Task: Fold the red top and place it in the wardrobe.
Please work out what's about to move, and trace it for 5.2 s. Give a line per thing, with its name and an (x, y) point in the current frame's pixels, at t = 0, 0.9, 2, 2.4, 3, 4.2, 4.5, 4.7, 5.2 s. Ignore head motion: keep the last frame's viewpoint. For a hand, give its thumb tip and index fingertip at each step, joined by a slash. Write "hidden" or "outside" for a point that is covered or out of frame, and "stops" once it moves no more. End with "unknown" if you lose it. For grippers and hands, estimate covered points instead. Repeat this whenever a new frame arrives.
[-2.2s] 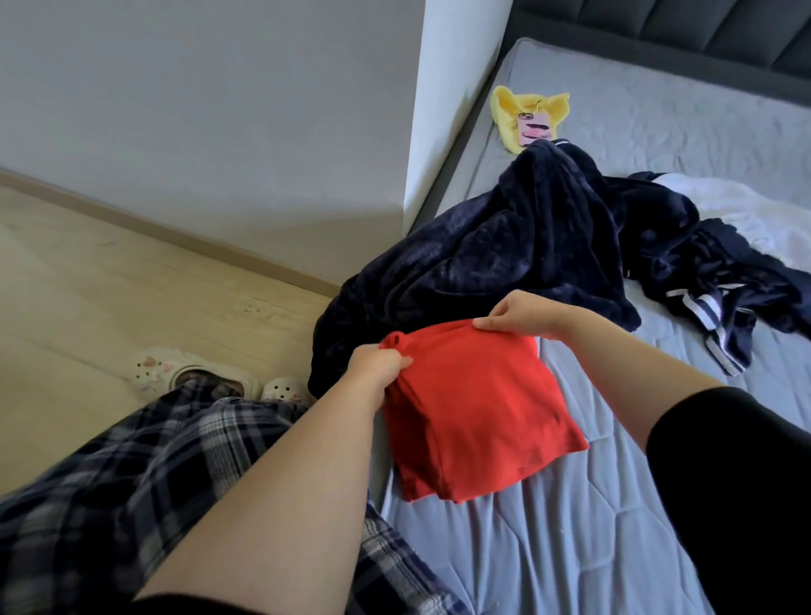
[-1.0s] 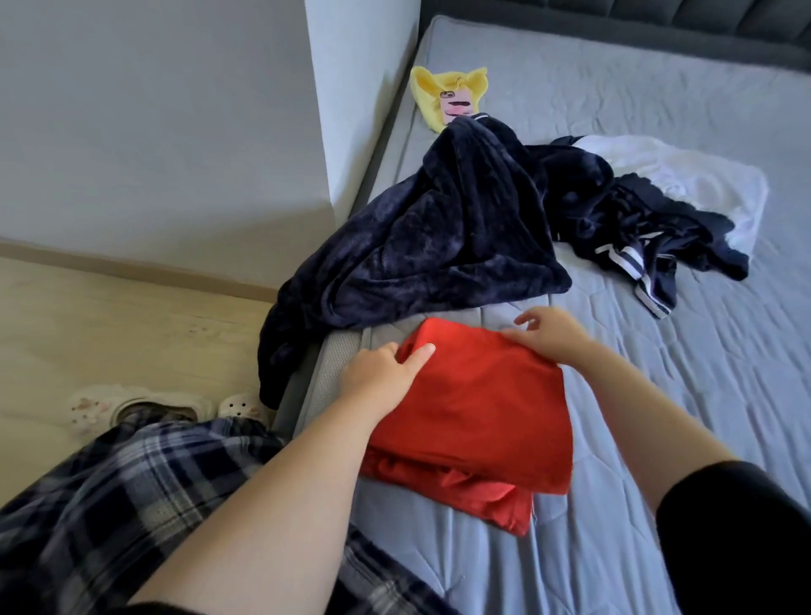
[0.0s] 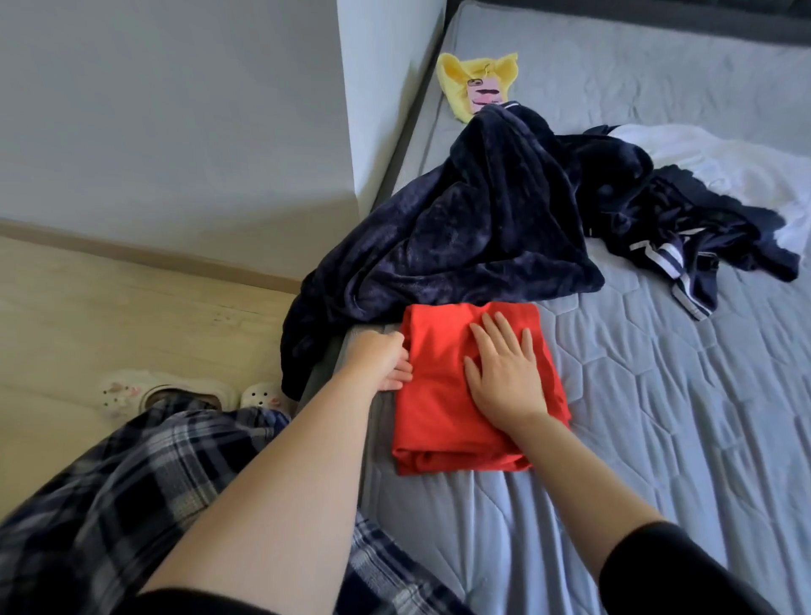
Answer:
red top: (469, 387) (471, 389) (482, 384) (466, 354) outside hidden hidden hidden hidden
left hand: (399, 337)/(410, 361) (415, 331)/(411, 326) (448, 359)/(448, 330) (421, 313)/(447, 327) outside unknown
right hand: (466, 356)/(474, 322) (472, 378)/(488, 344) (509, 364)/(500, 366) (477, 315)/(466, 322) outside unknown

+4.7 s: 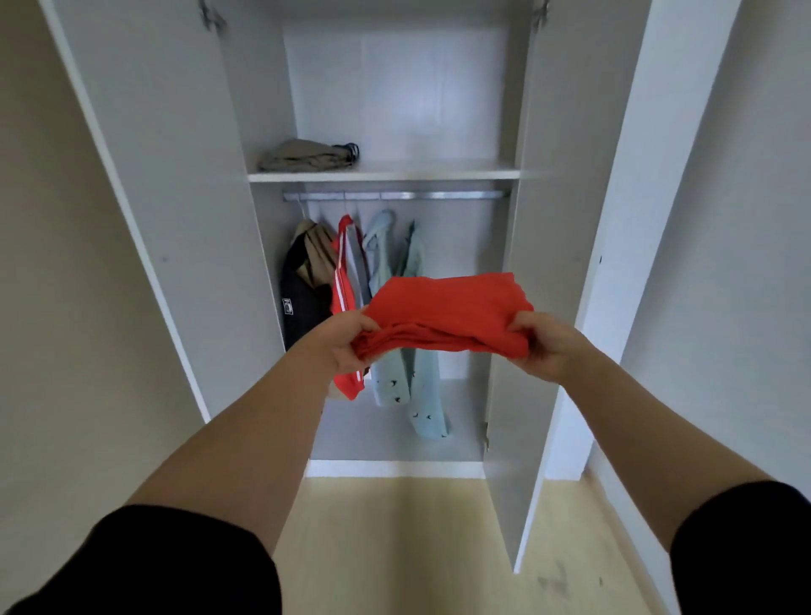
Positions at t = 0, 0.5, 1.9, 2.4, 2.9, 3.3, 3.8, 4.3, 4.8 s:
red top: (444, 313) (391, 181) (382, 162) (375, 159) (381, 156) (381, 156) (381, 156) (381, 156) hidden
left hand: (373, 340)/(389, 316) (345, 202)/(352, 179) (349, 168)/(345, 161) (349, 168)/(346, 160) (364, 158)/(362, 141) (397, 168)/(395, 140) (453, 206)/(453, 169) (575, 319)/(580, 269) outside
right hand: (506, 333)/(492, 313) (431, 192)/(426, 177) (380, 165)/(388, 155) (376, 164)/(381, 152) (385, 162)/(390, 154) (425, 161)/(431, 141) (498, 201)/(509, 172) (642, 309)/(663, 276) outside

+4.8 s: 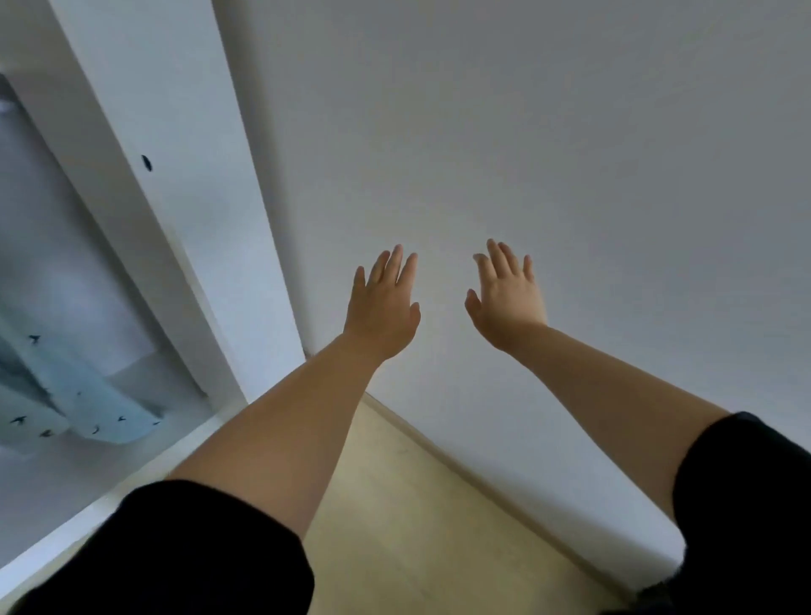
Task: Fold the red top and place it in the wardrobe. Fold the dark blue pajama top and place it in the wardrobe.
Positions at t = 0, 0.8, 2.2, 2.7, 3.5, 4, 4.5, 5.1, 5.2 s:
left hand: (415, 297)/(409, 251) (595, 443)/(594, 409) outside outside outside outside outside outside outside
right hand: (470, 286)/(479, 253) (642, 452)/(640, 418) outside outside outside outside outside outside outside

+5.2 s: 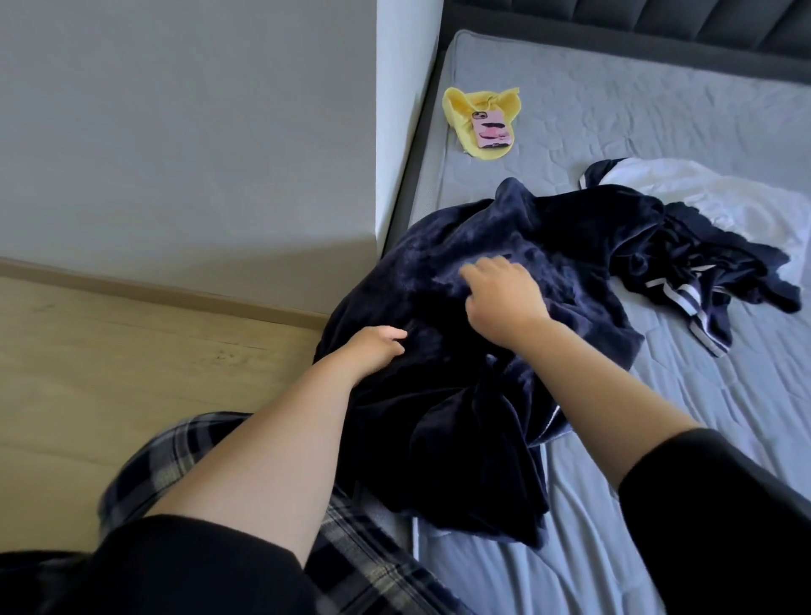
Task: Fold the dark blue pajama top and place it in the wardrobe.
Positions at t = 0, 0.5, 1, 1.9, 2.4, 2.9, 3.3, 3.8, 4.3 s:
dark blue pajama top: (469, 355) (489, 371) (470, 394) (469, 423) (402, 304) outside hidden outside outside
left hand: (401, 345)/(408, 330) (411, 344)/(418, 333) (374, 294)/(372, 308) (363, 324)/(375, 301) (209, 104)/(205, 77) unknown
right hand: (475, 291)/(470, 283) (556, 329)/(604, 303) (429, 326)/(430, 339) (416, 324)/(441, 336) (312, 70)/outside unknown

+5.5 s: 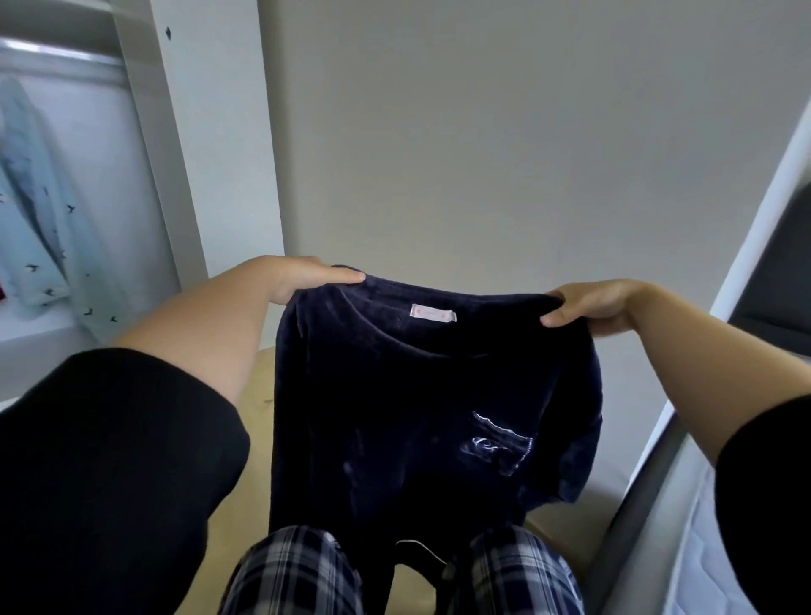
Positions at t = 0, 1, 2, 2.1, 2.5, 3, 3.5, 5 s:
dark blue pajama top: (428, 425) (420, 383) (632, 294) (698, 269) outside (729, 600) (789, 597) outside
left hand: (364, 284)/(351, 300) (373, 254)/(347, 252) outside outside outside (611, 342)/(614, 342) (709, 393)/(693, 384) (693, 607)/(700, 571)
right hand: (543, 332)/(520, 334) (529, 242)/(549, 264) outside outside unknown

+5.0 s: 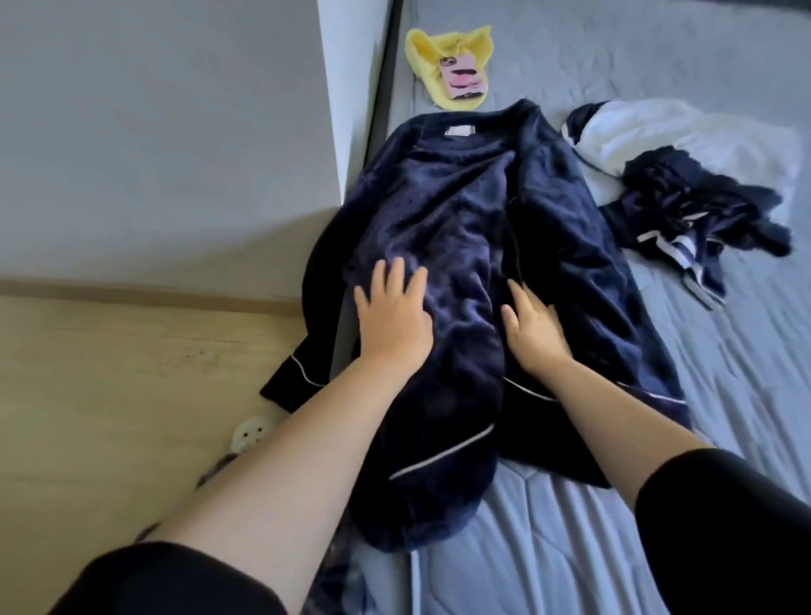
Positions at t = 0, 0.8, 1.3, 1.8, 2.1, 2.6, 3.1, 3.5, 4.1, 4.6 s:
dark blue pajama top: (463, 292) (494, 281) (518, 307) (510, 338) (496, 343) (486, 354) (498, 354) (512, 345) (497, 342) (489, 338)
left hand: (420, 304)/(419, 265) (416, 386)/(433, 369) (472, 442)/(482, 384) (451, 503)/(447, 527) (368, 411)/(337, 394) (321, 405)/(315, 436) (539, 566)/(527, 508) (522, 527)/(522, 525) (471, 428)/(463, 382) (361, 354)/(341, 335)
right hand: (505, 304)/(513, 279) (554, 409)/(537, 392) (624, 468)/(613, 403) (621, 502)/(616, 494) (471, 443)/(485, 439) (484, 421)/(489, 381) (588, 533)/(587, 489) (664, 531)/(663, 510) (585, 442)/(585, 435) (413, 305)/(424, 268)

